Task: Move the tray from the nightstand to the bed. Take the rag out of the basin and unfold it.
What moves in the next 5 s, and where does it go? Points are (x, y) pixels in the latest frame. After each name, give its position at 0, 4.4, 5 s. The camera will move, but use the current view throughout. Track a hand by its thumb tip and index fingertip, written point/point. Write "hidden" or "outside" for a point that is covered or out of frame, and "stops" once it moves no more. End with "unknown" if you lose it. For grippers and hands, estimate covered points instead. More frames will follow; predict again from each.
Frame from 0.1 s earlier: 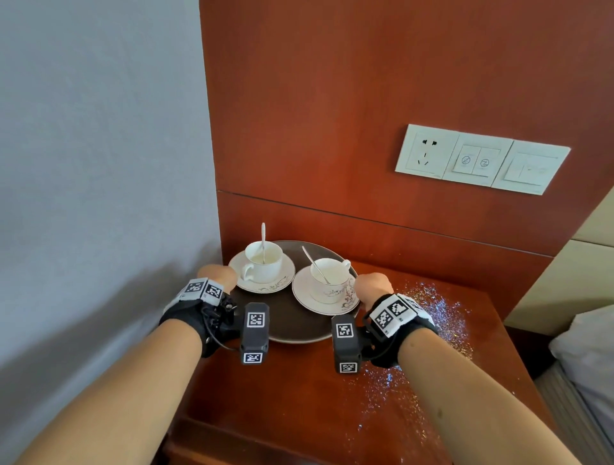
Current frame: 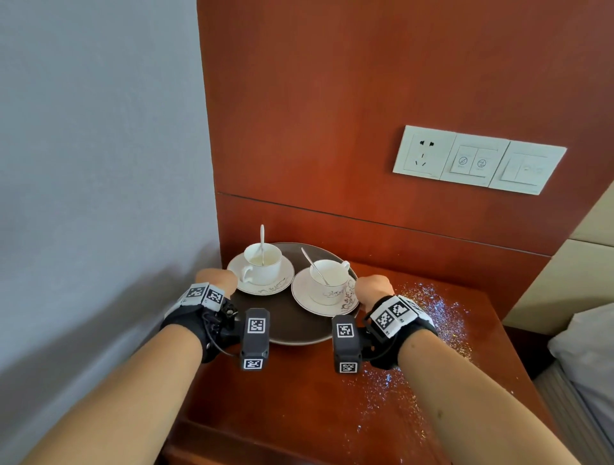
round dark tray with teacups: (293, 292) outside outside
right hand: (361, 285)/(353, 290) outside outside

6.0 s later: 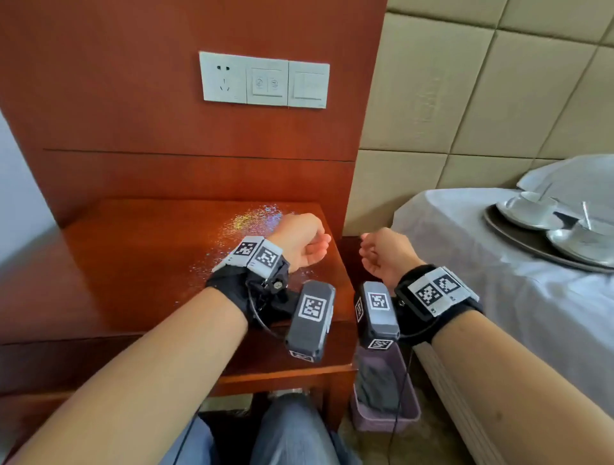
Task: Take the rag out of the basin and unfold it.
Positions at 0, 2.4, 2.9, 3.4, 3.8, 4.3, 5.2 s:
gray rag: (378, 385) hidden (409, 362) (435, 313) (413, 267) (284, 194) (218, 202)

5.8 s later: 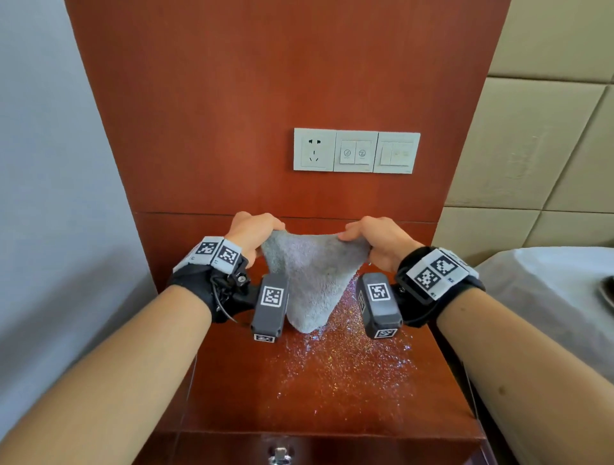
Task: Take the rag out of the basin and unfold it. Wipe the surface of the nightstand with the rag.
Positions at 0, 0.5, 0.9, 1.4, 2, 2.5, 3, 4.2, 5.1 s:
gray rag: (313, 273) (301, 262) (327, 281) (339, 366) (344, 356) (328, 349) (331, 324) (342, 287) (364, 288)
left hand: (284, 229)/(279, 230) (282, 235)/(281, 248) (290, 255)/(278, 256) (290, 301)/(284, 307) (334, 354)/(327, 324) (315, 346)/(309, 322) (316, 321)/(309, 301) (332, 281)/(331, 273) (314, 273)/(305, 277)
right hand: (339, 242)/(341, 236) (348, 219)/(344, 192) (383, 247)/(366, 238) (366, 305)/(375, 304) (329, 360)/(342, 332) (317, 351)/(328, 335) (320, 326)/(334, 310) (336, 280)/(344, 272) (355, 274)/(390, 284)

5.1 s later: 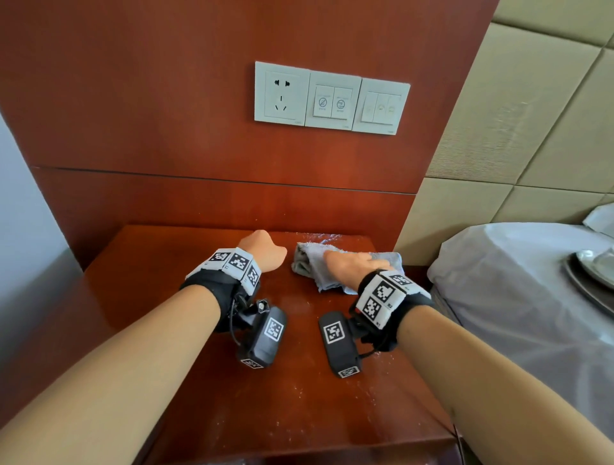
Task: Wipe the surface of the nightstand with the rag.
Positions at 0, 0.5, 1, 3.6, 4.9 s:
gray rag: (336, 267) (338, 252) (280, 252) (387, 327) (393, 355)
left hand: (279, 250)/(268, 255) (239, 231)/(224, 231) (205, 229)/(209, 231) (307, 295)/(312, 304) (290, 311)/(294, 301)
right hand: (327, 251)/(364, 261) (312, 252)/(343, 238) (248, 256)/(270, 239) (352, 330)/(375, 297) (358, 354)/(377, 317)

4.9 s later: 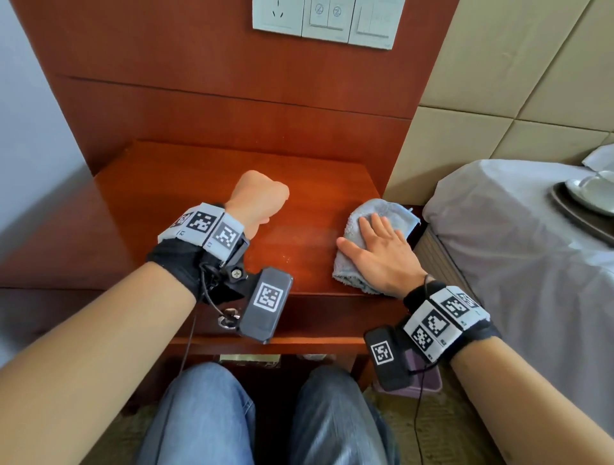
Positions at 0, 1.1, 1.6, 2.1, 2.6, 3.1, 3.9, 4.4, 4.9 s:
gray rag: (372, 244) (349, 244) (367, 248) (372, 263) (368, 248) (386, 215) (388, 260) (375, 252) (363, 244)
left hand: (281, 195)/(284, 187) (309, 195)/(309, 195) (324, 196)/(323, 196) (336, 193)/(335, 193) (329, 185)/(333, 187) (326, 178)/(329, 182) (380, 245)/(392, 218) unknown
right hand: (340, 238)/(361, 217) (328, 241)/(336, 217) (353, 241)/(372, 220) (364, 250)/(382, 230) (363, 234)/(379, 228) (414, 177)/(409, 182) (403, 238)/(396, 212) unknown

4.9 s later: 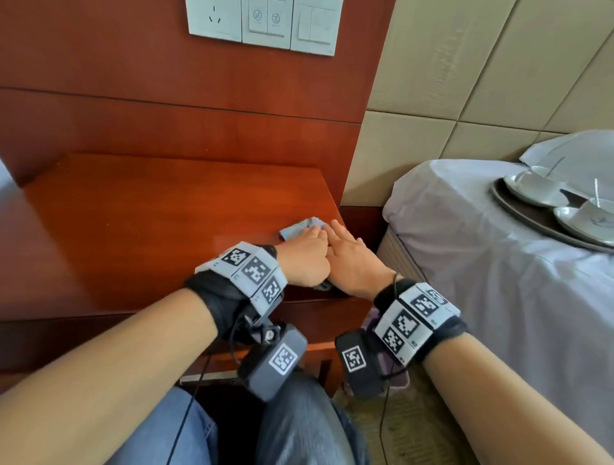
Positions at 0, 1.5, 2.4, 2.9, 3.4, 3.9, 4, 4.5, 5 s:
gray rag: (315, 249) (307, 196) (303, 182) (346, 263) (345, 275) (268, 259) (217, 255) (256, 243) (115, 250)
left hand: (316, 260)/(322, 226) (304, 199)/(304, 186) (306, 190)/(304, 186) (353, 267)/(335, 247) (352, 279)/(336, 273) (258, 272)/(261, 244) (204, 268)/(210, 239) (257, 255)/(256, 224) (95, 266)/(108, 234)
right hand: (327, 255)/(320, 230) (320, 202)/(312, 196) (314, 181)/(311, 176) (349, 255)/(328, 238) (349, 268)/(338, 260) (267, 265)/(272, 243) (216, 253)/(221, 242) (266, 246)/(266, 229) (99, 266)/(126, 242)

